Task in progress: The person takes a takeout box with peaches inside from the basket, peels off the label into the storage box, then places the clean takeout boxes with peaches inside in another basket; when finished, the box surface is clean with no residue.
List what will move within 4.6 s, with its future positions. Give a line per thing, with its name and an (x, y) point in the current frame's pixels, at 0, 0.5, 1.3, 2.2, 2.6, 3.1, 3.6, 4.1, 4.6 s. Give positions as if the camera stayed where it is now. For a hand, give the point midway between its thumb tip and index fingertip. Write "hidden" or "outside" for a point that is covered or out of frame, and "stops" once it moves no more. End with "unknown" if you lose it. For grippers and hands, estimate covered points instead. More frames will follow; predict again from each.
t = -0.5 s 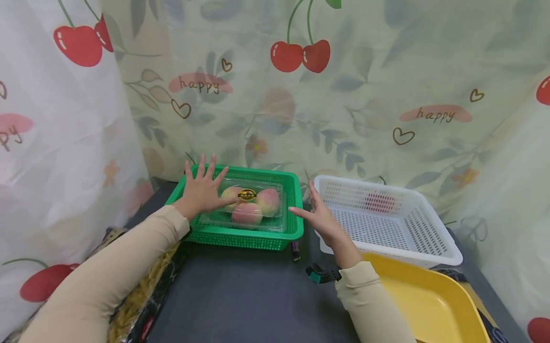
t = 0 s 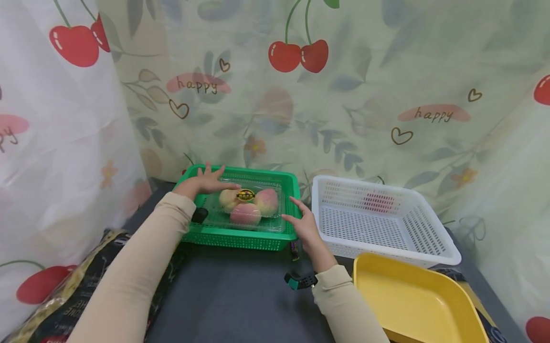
clear plastic box of peaches: (246, 205) (246, 205) (250, 203) (248, 199) (245, 194) (245, 189) (250, 189) (256, 196) (258, 211)
black and gold sticker label: (246, 195) (246, 195) (250, 196) (249, 191) (244, 185) (243, 178) (248, 177) (253, 184) (255, 196)
left hand: (233, 175) (224, 180) (227, 186) (224, 175) (218, 171) (214, 165) (216, 161) (217, 168) (214, 183)
right hand: (287, 204) (290, 212) (288, 214) (289, 215) (288, 214) (287, 212) (297, 207) (317, 206) (338, 210)

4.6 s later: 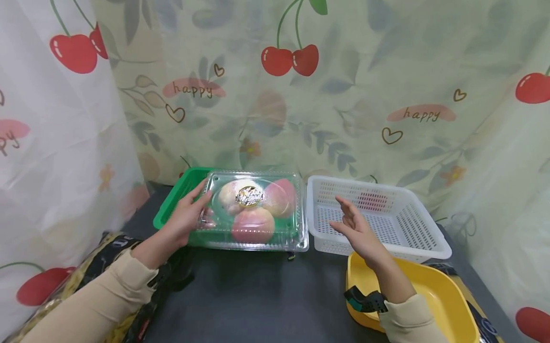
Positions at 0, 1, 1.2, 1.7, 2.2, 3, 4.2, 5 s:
clear plastic box of peaches: (253, 210) (266, 290) (269, 294) (276, 300) stops
black and gold sticker label: (249, 195) (268, 276) (270, 279) (276, 289) stops
left hand: (210, 183) (226, 251) (229, 258) (236, 269) (238, 267) (259, 282) (262, 287) (261, 287)
right hand: (331, 208) (335, 229) (335, 232) (334, 235) (321, 237) (275, 270) (276, 277) (275, 278)

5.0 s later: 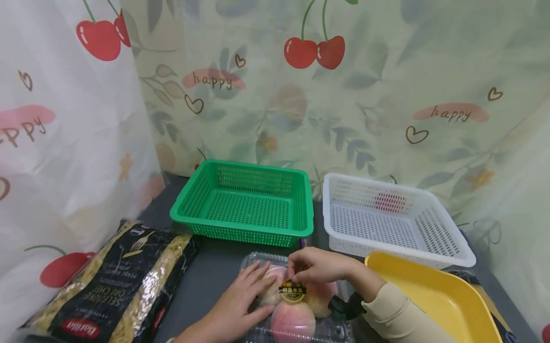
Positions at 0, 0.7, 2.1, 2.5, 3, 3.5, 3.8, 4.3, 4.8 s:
black and gold sticker label: (293, 291) (294, 291) (294, 289) (296, 285) (310, 291) (314, 284) (325, 278) (349, 276) (371, 275)
right hand: (291, 276) (296, 277) (297, 278) (298, 274) (312, 282) (317, 278) (327, 271) (348, 265) (377, 266)

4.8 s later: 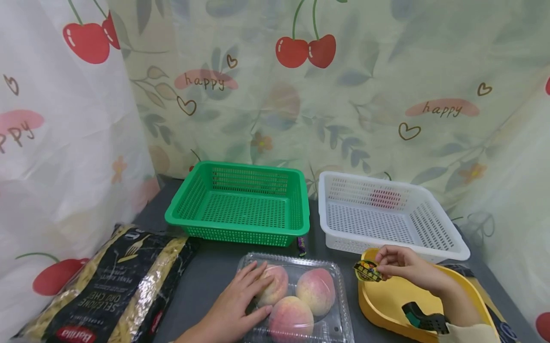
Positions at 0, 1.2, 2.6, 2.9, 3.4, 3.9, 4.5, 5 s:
black and gold sticker label: (368, 272) (388, 282) (381, 288) stops
right hand: (373, 263) (394, 276) (396, 273) (418, 259) (436, 237) unknown

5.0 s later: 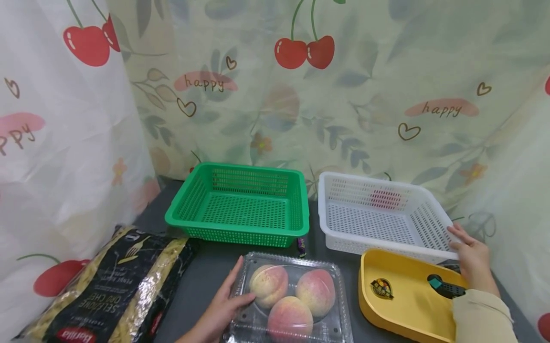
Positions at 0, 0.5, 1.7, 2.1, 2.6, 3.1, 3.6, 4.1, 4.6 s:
clear plastic box of peaches: (290, 299) (290, 299) (302, 279) (316, 245) (331, 198) (351, 193) (366, 196) (378, 203) hidden
left hand: (249, 268) (248, 268) (259, 235) (269, 210) (284, 182) (305, 178) (324, 180) (338, 183) unknown

